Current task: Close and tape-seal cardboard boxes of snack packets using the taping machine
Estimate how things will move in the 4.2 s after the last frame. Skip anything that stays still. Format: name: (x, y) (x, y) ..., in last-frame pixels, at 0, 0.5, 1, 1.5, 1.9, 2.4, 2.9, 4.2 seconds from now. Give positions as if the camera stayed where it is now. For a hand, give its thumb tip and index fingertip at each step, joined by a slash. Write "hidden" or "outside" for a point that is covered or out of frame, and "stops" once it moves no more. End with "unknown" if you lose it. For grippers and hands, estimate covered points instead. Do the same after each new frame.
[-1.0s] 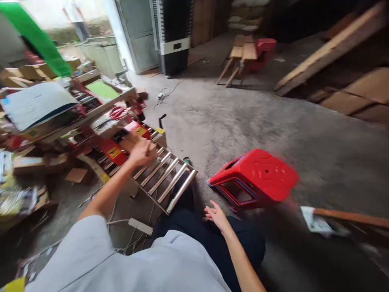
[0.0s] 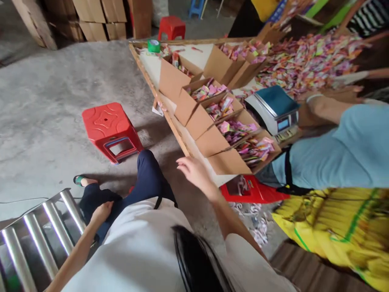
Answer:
cardboard box of snack packets: (246, 155) (249, 157) (203, 190) (15, 273) outside (9, 284) (9, 280) (6, 284)
left hand: (112, 203)/(114, 209) (167, 167)/(166, 168) (170, 164)/(186, 172) unknown
right hand: (181, 168)/(178, 166) (242, 170)/(251, 180) (232, 239)/(234, 252) (53, 239)/(62, 242) (30, 271)/outside outside (9, 269)/outside (2, 265)/outside

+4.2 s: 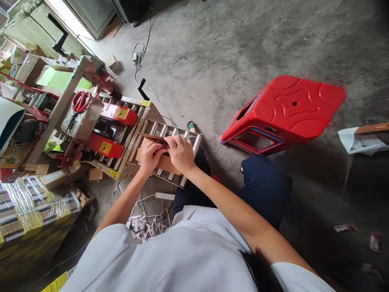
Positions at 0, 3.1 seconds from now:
right hand: (168, 147)/(164, 140) (248, 210)/(233, 215)

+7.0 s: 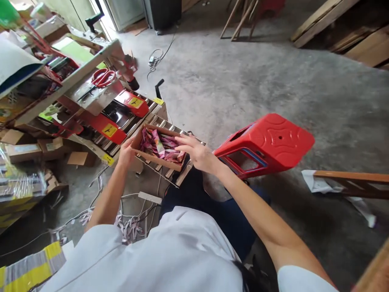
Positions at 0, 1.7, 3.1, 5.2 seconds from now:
cardboard box of snack packets: (160, 148) (123, 116) hidden hidden
cardboard box of snack packets: hidden hidden (170, 146) (113, 107)

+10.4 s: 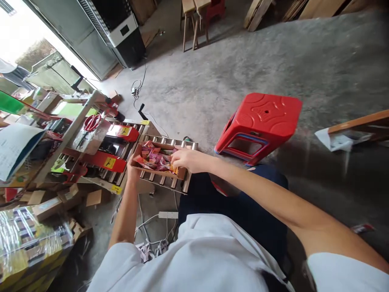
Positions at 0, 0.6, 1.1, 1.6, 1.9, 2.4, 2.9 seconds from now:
cardboard box of snack packets: (158, 160) (161, 160) (162, 159) stops
left hand: (138, 154)/(142, 152) (149, 173)/(156, 154) (150, 171)/(150, 158) (155, 157)/(148, 148) (155, 157)/(150, 145) (155, 157)/(156, 144) (163, 156)/(164, 155)
right hand: (181, 164)/(176, 171) (162, 164)/(155, 165) unknown

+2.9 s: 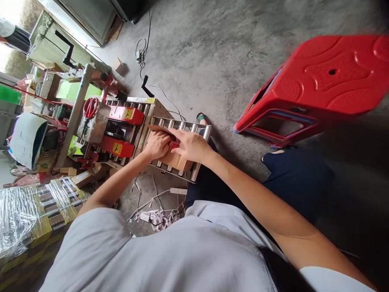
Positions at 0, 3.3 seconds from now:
left hand: (168, 144)/(170, 142) (156, 146)/(159, 146)
right hand: (171, 150)/(166, 130) (197, 157)/(199, 165)

